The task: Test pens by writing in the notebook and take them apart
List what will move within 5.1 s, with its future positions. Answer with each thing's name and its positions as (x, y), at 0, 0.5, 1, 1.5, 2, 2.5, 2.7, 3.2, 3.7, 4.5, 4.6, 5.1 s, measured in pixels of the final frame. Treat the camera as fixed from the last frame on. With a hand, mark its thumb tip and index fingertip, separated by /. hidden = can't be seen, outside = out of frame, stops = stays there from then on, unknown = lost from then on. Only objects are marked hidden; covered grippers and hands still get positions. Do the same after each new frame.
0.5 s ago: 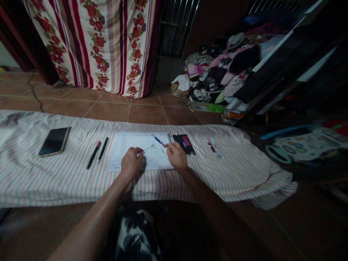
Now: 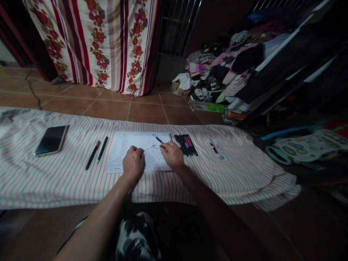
thin white ink refill: (148, 149) (150, 147) (148, 146) (143, 143) (147, 144) (149, 149) (151, 149) (152, 150) stops

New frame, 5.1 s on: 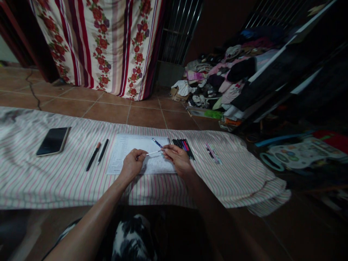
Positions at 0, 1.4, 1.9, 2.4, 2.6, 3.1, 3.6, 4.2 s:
clear pen barrel with coloured grip: (158, 144) (158, 144) (158, 144) (158, 144) (158, 144) (160, 147) (160, 146) (158, 184)
thin white ink refill: (154, 153) (157, 154) (161, 154) (169, 158) (174, 159) (191, 164) (193, 165) (210, 166)
left hand: (144, 155)/(147, 155) (149, 157)/(152, 156) (156, 159)/(158, 158) (166, 162)/(168, 161) (168, 163)/(170, 163) (159, 151)/(165, 149) (163, 147)/(164, 148) (168, 191)/(169, 187)
right hand: (164, 149)/(164, 148) (163, 150)/(164, 148) (166, 149)/(167, 146) (171, 152)/(169, 151) (177, 153)/(175, 153) (196, 157)/(193, 156) (198, 160)/(196, 159) (218, 157)/(209, 153)

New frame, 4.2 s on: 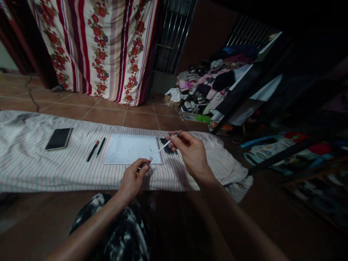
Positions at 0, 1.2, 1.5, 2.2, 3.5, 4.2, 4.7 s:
clear pen barrel with coloured grip: (144, 166) (119, 185) (115, 188) (111, 192) (118, 182) (122, 173) (121, 175)
thin white ink refill: (167, 143) (124, 182) (112, 189) (106, 191) hidden hidden hidden
small silver pen tip: hidden hidden hidden hidden hidden (150, 148) (142, 149)
left hand: (148, 166)/(150, 165) (117, 193)/(123, 186) (110, 200)/(118, 190) (103, 208)/(114, 193) (109, 193)/(116, 185) (120, 174)/(123, 174) (116, 177)/(120, 177)
right hand: (170, 136)/(169, 136) (127, 167)/(128, 161) (110, 178)/(112, 170) (92, 198)/(102, 173) (155, 158)/(154, 154) (151, 149)/(150, 148) (142, 148)/(142, 147)

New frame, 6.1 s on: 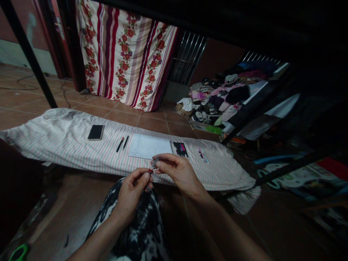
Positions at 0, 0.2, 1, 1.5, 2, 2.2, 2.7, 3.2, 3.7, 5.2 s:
clear pen barrel with coloured grip: (150, 172) (149, 172) (147, 173) (147, 176) (145, 180) (145, 181) (143, 185) (141, 181) (143, 184) (150, 186)
small silver pen tip: (154, 163) (153, 164) (153, 166) (154, 170) (151, 177) (150, 179) (148, 182) (145, 177) (148, 178) (155, 183)
left hand: (152, 173)/(152, 172) (151, 174)/(152, 172) (150, 175)/(149, 172) (149, 178)/(149, 175) (146, 182)/(149, 180) (145, 184)/(148, 182) (142, 188)/(146, 187) (140, 184)/(141, 182) (143, 188)/(143, 186) (152, 189)/(151, 188)
right hand: (155, 163)/(153, 159) (155, 165)/(153, 160) (153, 167)/(152, 164) (155, 171)/(151, 169) (154, 177)/(155, 179) (152, 179)/(156, 180) (149, 176)/(158, 189) (146, 169)/(149, 182) (154, 181)/(148, 178) (157, 184)/(156, 179)

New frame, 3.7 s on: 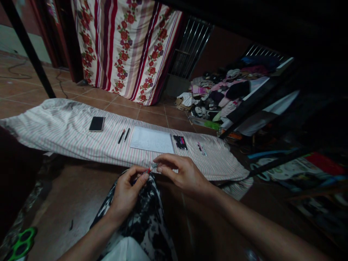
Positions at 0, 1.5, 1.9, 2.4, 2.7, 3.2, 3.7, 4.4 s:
clear pen barrel with coloured grip: (148, 171) (154, 173) (157, 174) stops
small silver pen tip: (154, 165) (160, 170) (162, 172) stops
left hand: (148, 174)/(148, 173) (156, 176)/(155, 175) (159, 176)/(157, 176) (161, 178)/(159, 177) stops
right hand: (160, 168)/(153, 165) (162, 170)/(160, 167) (165, 171)/(163, 163) (166, 173)/(164, 166) (165, 173)/(164, 171) (164, 173)/(164, 167) stops

